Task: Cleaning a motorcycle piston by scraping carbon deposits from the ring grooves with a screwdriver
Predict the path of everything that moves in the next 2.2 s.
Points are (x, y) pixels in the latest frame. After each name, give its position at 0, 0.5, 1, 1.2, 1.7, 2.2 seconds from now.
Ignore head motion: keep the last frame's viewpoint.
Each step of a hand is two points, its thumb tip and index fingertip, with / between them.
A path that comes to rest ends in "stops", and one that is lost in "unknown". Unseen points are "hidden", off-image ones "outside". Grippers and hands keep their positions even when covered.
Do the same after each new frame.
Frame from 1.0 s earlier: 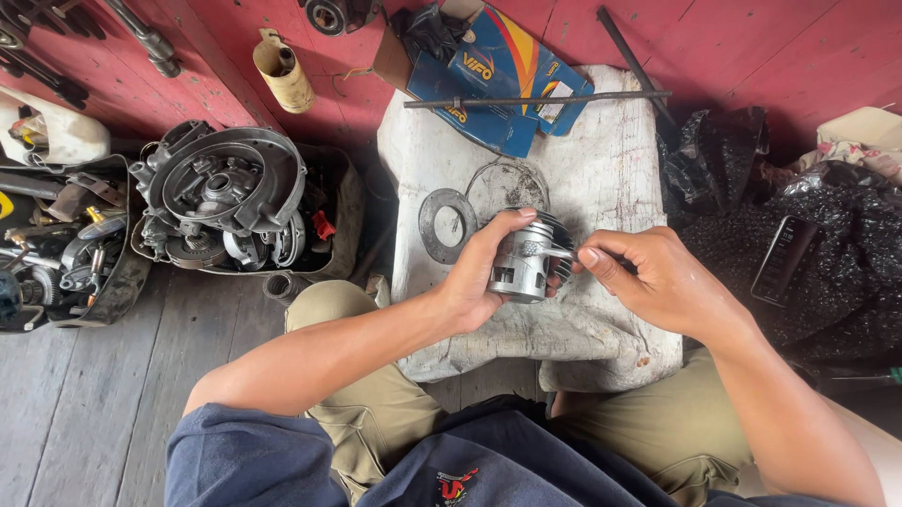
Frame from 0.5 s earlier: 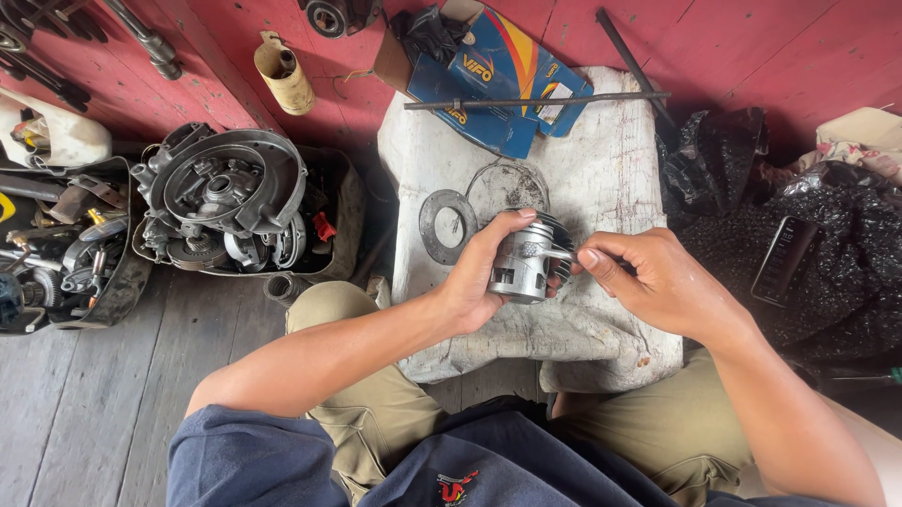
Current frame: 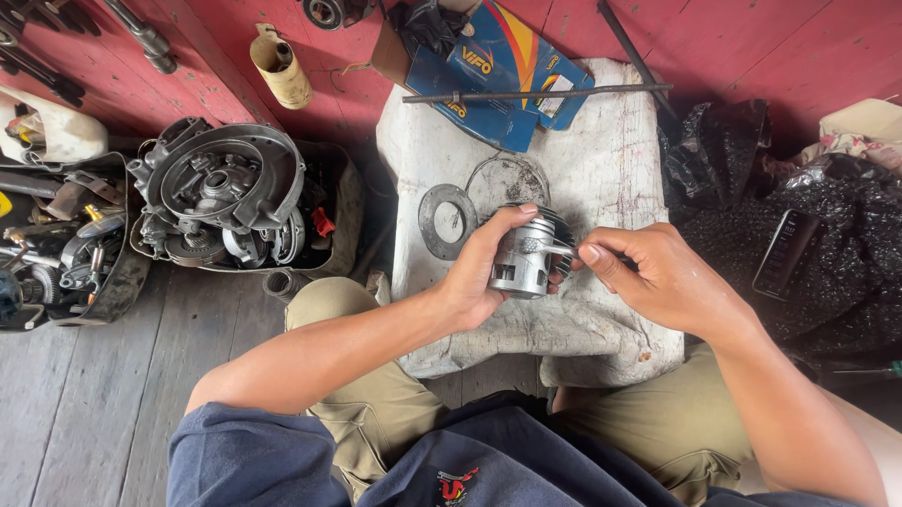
screwdriver with dark handle: (584, 252) (587, 261) (589, 270) (593, 270) (582, 279) (577, 277)
left hand: (538, 205)/(553, 231) (536, 212)/(555, 240) (541, 222)/(546, 250) (540, 222)/(540, 241) (538, 220)/(537, 240) (536, 219)/(548, 236)
right hand: (585, 243)/(607, 287) (586, 256)/(572, 281) (587, 268)/(590, 286) (596, 268)/(594, 279) (585, 283)/(587, 288) (540, 330)/(558, 226)

